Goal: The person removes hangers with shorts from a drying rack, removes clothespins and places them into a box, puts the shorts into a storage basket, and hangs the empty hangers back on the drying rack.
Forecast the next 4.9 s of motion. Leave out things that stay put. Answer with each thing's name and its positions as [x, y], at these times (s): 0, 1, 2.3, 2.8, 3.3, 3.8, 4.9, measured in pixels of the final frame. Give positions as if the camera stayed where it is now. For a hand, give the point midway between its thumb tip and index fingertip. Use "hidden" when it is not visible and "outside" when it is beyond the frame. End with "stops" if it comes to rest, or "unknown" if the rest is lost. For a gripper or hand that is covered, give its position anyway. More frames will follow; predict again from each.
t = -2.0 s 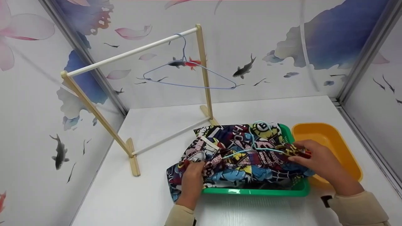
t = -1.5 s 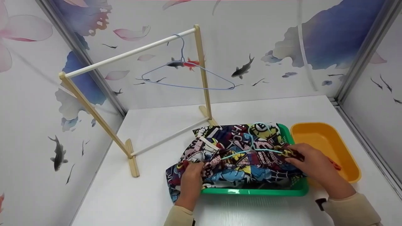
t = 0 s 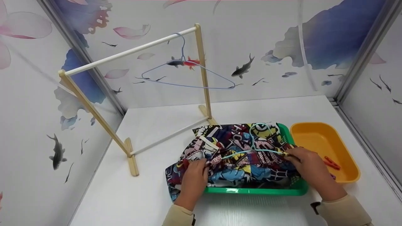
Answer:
mint green wire hanger: [252, 151] [254, 151] [262, 146] [267, 145] [269, 144] [269, 140] [259, 142]
left hand: [211, 163] [221, 159] [203, 154] [198, 153] [194, 152] [197, 154] [208, 161]
right hand: [287, 157] [287, 156] [297, 153] [302, 151] [306, 151] [303, 151] [295, 150]

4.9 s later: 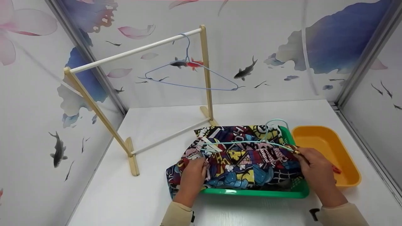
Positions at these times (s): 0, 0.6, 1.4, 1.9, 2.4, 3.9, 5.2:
mint green wire hanger: [261, 144] [259, 145] [259, 145] [259, 146] [258, 145] [235, 145] [215, 143]
left hand: [210, 162] [210, 160] [221, 149] [230, 149] [227, 145] [206, 141] [185, 143]

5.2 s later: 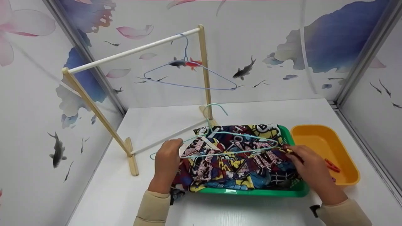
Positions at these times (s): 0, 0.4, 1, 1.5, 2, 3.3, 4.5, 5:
mint green wire hanger: [214, 143] [212, 140] [212, 140] [211, 138] [205, 135] [185, 125] [184, 116] [185, 112]
left hand: [184, 142] [183, 143] [185, 144] [184, 145] [180, 144] [166, 143] [178, 142] [187, 141]
right hand: [289, 153] [285, 157] [280, 163] [276, 168] [275, 172] [309, 158] [303, 166] [303, 166]

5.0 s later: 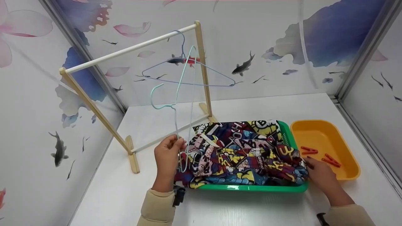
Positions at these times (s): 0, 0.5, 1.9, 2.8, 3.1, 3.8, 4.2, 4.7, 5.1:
mint green wire hanger: [183, 109] [178, 109] [166, 104] [164, 91] [161, 88] [155, 79] [153, 77] stops
left hand: [186, 138] [189, 136] [189, 123] [189, 105] [186, 102] [178, 92] [175, 89] stops

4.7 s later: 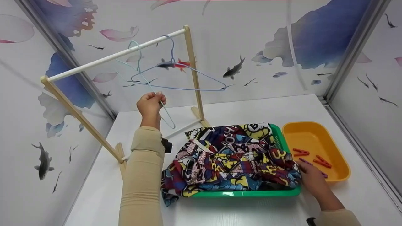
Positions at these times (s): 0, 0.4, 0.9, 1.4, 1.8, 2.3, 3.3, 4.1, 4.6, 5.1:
left hand: [164, 94] [164, 95] [163, 97] [161, 97] [158, 98] [154, 103] [155, 137] [176, 163] [181, 159] [187, 154]
right hand: [295, 165] [295, 164] [294, 164] [295, 164] [297, 164] [300, 160] [295, 140] [278, 124] [265, 120] [258, 118]

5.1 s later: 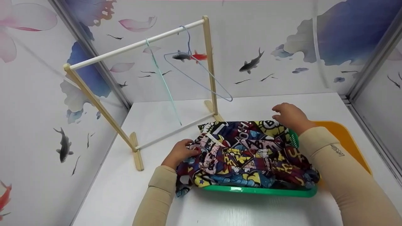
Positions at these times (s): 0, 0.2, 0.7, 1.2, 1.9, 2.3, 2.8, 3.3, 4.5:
colorful patterned shorts: [244, 156] [244, 156] [243, 156] [243, 156] [243, 155] [243, 155] [242, 155] [250, 155] [257, 157]
left hand: [199, 147] [201, 145] [206, 145] [208, 148] [204, 148] [203, 144] [216, 138] [232, 139] [265, 158]
right hand: [275, 115] [273, 116] [270, 120] [269, 123] [269, 124] [268, 121] [267, 132] [268, 150] [280, 173]

